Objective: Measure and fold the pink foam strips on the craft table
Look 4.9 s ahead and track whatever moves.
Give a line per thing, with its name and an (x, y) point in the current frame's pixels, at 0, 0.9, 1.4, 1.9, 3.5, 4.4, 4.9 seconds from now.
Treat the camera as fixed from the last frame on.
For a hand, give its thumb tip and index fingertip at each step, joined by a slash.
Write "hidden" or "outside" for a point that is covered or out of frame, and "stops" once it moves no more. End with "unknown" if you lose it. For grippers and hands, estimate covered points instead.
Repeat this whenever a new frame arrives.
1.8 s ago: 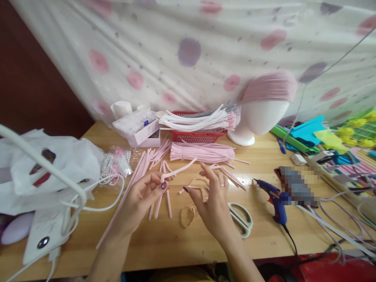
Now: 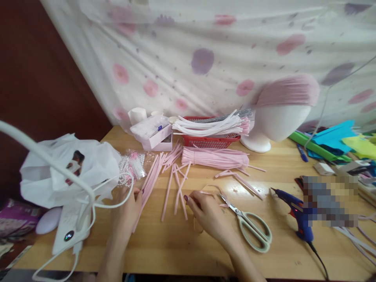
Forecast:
short folded pink strip: (182, 186) (174, 187) (175, 184) (173, 181) (173, 190) stops
right hand: (186, 196)/(191, 210) (174, 168)/(175, 167) (173, 170)/(175, 168) (175, 166)/(177, 167) (179, 172)/(184, 182) (184, 177)/(184, 186) unknown

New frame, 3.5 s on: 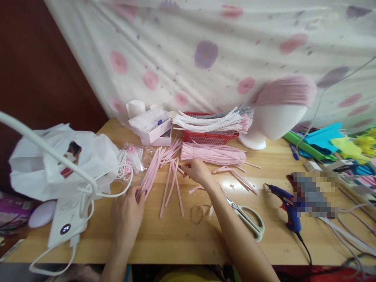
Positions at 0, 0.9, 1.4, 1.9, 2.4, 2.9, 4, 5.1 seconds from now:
long pink strip: hidden hidden hidden (158, 176) (195, 201) (203, 174) (199, 197) (197, 222)
pink measuring tape: (200, 210) (200, 210) (200, 210) (200, 210) (200, 210) (209, 198) (204, 220) (202, 220)
right hand: (178, 167)/(183, 177) (184, 172)/(185, 180) unknown

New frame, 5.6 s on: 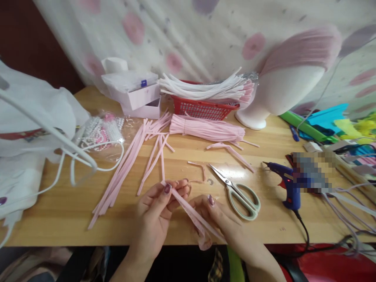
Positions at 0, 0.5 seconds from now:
long pink strip: (193, 213) (194, 195)
left hand: (173, 186)/(175, 184) (172, 174)/(172, 172)
right hand: (207, 198)/(195, 223) (195, 190)/(194, 203)

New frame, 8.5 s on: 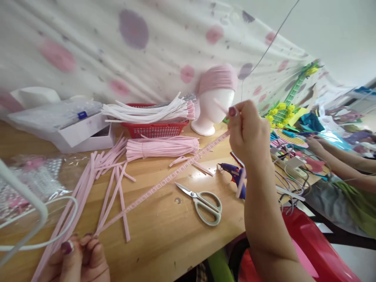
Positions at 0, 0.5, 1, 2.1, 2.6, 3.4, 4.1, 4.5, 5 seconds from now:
long pink strip: (242, 161) (215, 194) (158, 236) (155, 243) (151, 247) (149, 237) (147, 244) (150, 243) (152, 241)
pink measuring tape: (164, 182) (131, 223) (146, 198) (151, 209) (149, 218) (153, 217) (151, 218) (154, 216) (155, 216)
right hand: (231, 110)/(226, 118) (183, 179)/(186, 189) (155, 236)/(162, 245) (160, 240)/(160, 240) (160, 247)/(155, 253) (158, 232)/(162, 255) (154, 240)/(152, 259) (156, 242)/(158, 258) (159, 240)/(161, 254)

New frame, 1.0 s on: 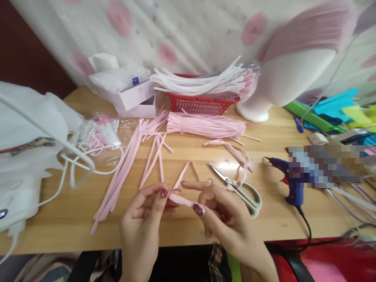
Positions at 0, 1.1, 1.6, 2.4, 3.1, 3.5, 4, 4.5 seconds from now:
long pink strip: (197, 206) (192, 211) (189, 213) (188, 204) (185, 209) (187, 209) stops
pink measuring tape: (188, 168) (190, 180) (188, 187) (193, 187) stops
left hand: (167, 187)/(162, 186) (173, 197)/(163, 186) (151, 187)/(140, 180) (156, 186)/(144, 180) (157, 187)/(144, 182) (160, 185)/(147, 181) (160, 186)/(144, 183) (161, 186)/(142, 183)
right hand: (195, 205)/(199, 216) (197, 210)/(195, 210) (197, 216)/(191, 219) (196, 203)/(196, 223) (190, 208)/(187, 222) (193, 210)/(192, 223) (196, 210)/(195, 222) (196, 209)/(191, 221)

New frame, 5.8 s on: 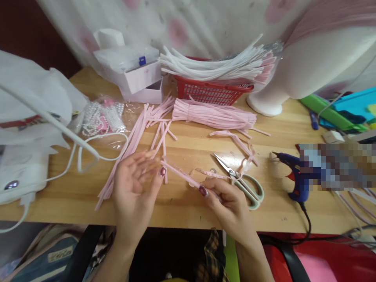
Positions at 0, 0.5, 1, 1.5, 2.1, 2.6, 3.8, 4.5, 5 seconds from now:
long pink strip: (194, 183) (198, 187) (197, 191) (195, 188) (196, 201) (174, 171) (172, 183) (167, 190) (171, 168)
pink measuring tape: (195, 172) (200, 172) (198, 172) (199, 171) (207, 173) stops
left hand: (163, 170)/(146, 156) (190, 189)/(199, 183) (186, 190)/(191, 192) (188, 185)/(187, 194) (167, 190)/(163, 197) (164, 168)/(168, 170) (162, 164)/(166, 171) (153, 161)/(154, 170) unknown
right hand: (201, 188)/(197, 198) (202, 191)/(198, 200) (204, 190)/(200, 199) (203, 182)/(197, 188) (222, 163)/(213, 151) (182, 194)/(174, 207) (176, 196)/(167, 206) (168, 214)/(184, 224) (174, 192)/(179, 206)

